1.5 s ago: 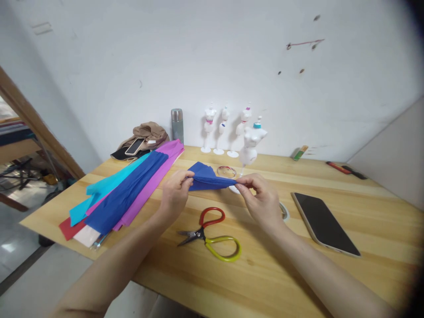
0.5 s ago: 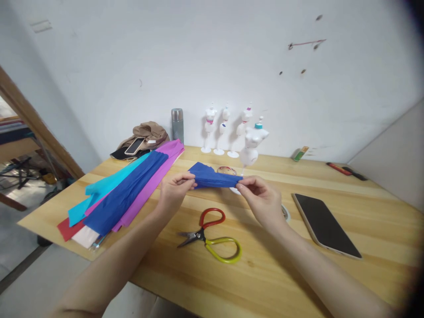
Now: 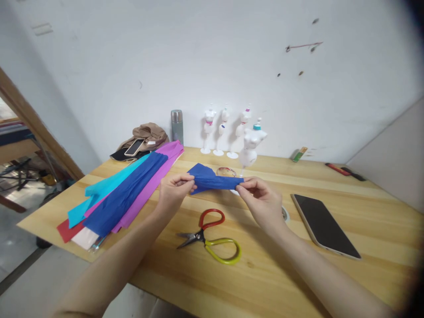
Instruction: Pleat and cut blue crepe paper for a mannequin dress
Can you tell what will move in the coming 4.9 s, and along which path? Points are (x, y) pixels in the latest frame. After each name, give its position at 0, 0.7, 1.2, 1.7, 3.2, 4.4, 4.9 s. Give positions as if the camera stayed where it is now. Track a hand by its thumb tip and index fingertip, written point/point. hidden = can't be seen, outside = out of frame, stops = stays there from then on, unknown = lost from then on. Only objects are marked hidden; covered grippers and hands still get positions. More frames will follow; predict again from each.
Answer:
left hand: (196, 181)/(194, 179) (192, 181)/(197, 176) (191, 180)/(197, 176) (190, 180)/(197, 176) (189, 188)/(198, 190) (203, 194)/(205, 195) (197, 187)/(199, 190)
right hand: (238, 187)/(240, 190) (239, 185)/(234, 179) (239, 185)/(236, 179) (240, 185)/(235, 182) (233, 191)/(232, 195) (233, 191)/(232, 194) (229, 194)/(227, 196)

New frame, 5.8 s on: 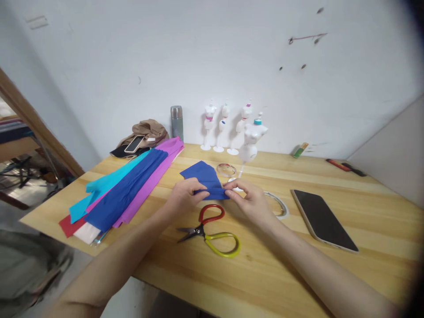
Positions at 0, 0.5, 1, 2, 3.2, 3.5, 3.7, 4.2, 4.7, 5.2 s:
left hand: (206, 193)/(206, 196) (211, 198)/(211, 203) (213, 200)/(209, 207) (208, 195)/(206, 199) (197, 195)/(194, 197) (195, 189)/(193, 191) (197, 187)/(196, 184) (200, 191)/(201, 185) (200, 189)/(203, 182) (200, 186)/(203, 182)
right hand: (227, 190)/(226, 192) (216, 208)/(215, 187) (219, 203)/(216, 202) (224, 195)/(221, 197) (227, 195)/(225, 200) (226, 197)/(227, 201) (226, 198)/(229, 201) (227, 196)/(229, 199) (229, 193)/(230, 193) (230, 190)/(229, 189)

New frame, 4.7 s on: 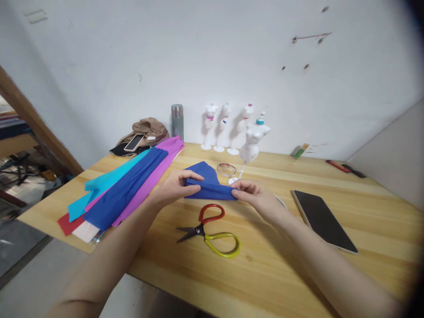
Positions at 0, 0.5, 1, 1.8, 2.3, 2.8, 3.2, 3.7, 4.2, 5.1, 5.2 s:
left hand: (201, 188)/(203, 182) (200, 186)/(203, 182) (199, 183)/(203, 179) (197, 185)/(206, 181) (196, 184)/(203, 181) (196, 181)/(202, 184) (195, 182)/(202, 184) (195, 183)/(204, 185) (198, 187)/(206, 189) (208, 200)/(203, 203) (205, 199)/(204, 202)
right hand: (229, 192)/(230, 192) (231, 190)/(230, 189) (236, 186)/(235, 183) (236, 187)/(235, 184) (235, 187)/(235, 183) (235, 187)/(234, 184) (236, 186)/(234, 184) (235, 185)/(234, 185) (228, 188)/(229, 187) (223, 196)/(222, 200) (224, 195)/(223, 199)

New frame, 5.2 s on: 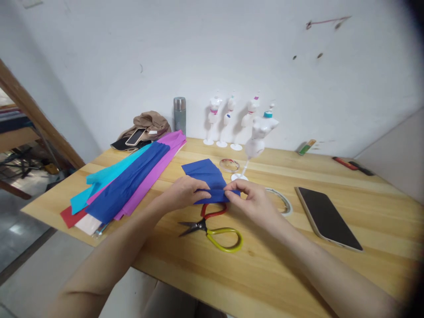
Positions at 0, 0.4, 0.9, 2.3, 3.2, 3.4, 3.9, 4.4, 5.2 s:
blue crepe paper piece: (211, 183) (212, 188) (208, 194) (200, 171) (216, 163) (216, 161) (218, 161) (228, 160) (231, 155)
white mini mannequin with teal collar: (258, 141) (258, 141) (258, 141) (255, 142) (250, 118) (248, 109) stops
left hand: (207, 195)/(206, 197) (190, 198)/(218, 189) (204, 188)/(211, 188) (195, 164)/(188, 175) (219, 161)/(213, 174) (220, 163)/(211, 177) (221, 177)/(224, 181) (230, 167)/(226, 171) (226, 157)/(226, 161)
right hand: (227, 190)/(226, 195) (228, 191)/(227, 194) (226, 196)/(226, 199) (235, 168)/(233, 173) unknown

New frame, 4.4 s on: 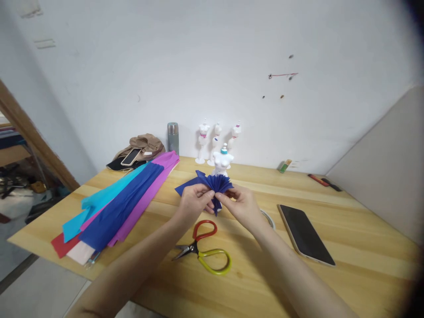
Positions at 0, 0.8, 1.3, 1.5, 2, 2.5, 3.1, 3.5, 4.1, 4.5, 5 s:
blue crepe paper piece: (215, 185) (216, 182) (219, 179) stops
left hand: (216, 192)/(214, 195) (212, 183)/(213, 187) (215, 177)/(215, 181) (214, 177)/(214, 180) stops
right hand: (217, 194)/(216, 197) (218, 185)/(216, 186) (223, 180)/(221, 184) (225, 179)/(224, 183) (226, 178)/(227, 179) (229, 177)/(230, 179) (229, 178)/(228, 177) (229, 179)/(229, 179) (229, 178)/(232, 180) (228, 178)/(231, 179) (225, 180)/(228, 178)

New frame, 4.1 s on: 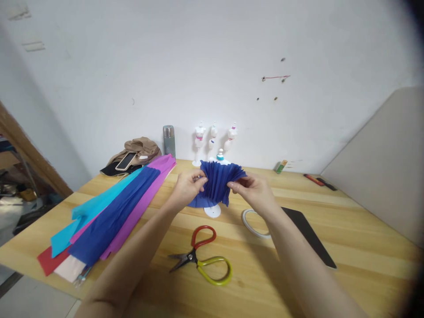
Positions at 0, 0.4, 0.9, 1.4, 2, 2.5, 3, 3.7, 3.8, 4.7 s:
blue crepe paper piece: (217, 183) (217, 182) (215, 181) (215, 182) (214, 180) (211, 183) (202, 183) (187, 176) (183, 173) (145, 163)
white mini mannequin with teal collar: (219, 159) (219, 159) (219, 159) (219, 159) (219, 159) (219, 159) (221, 178) (232, 175) (232, 175) (236, 178)
scissors with red and yellow handles: (200, 257) (200, 257) (200, 257) (200, 257) (200, 257) (200, 257) (200, 257) (200, 257) (200, 257) (200, 246)
left hand: (206, 179)/(206, 184) (209, 180)/(208, 183) (209, 180)/(208, 183) (209, 181)/(209, 184) (219, 189)/(217, 185) (209, 181)/(209, 183) (200, 180)/(202, 176) (176, 169)/(178, 165) (171, 167)/(172, 162) (131, 148)/(130, 143)
right hand: (227, 183)/(230, 184) (226, 182)/(229, 184) (223, 184)/(226, 182) (220, 185)/(222, 177) (220, 182)/(221, 175) (224, 181)/(223, 174) (218, 184)/(221, 176) (226, 183)/(228, 173) (223, 185)/(227, 175) (207, 244)/(203, 240)

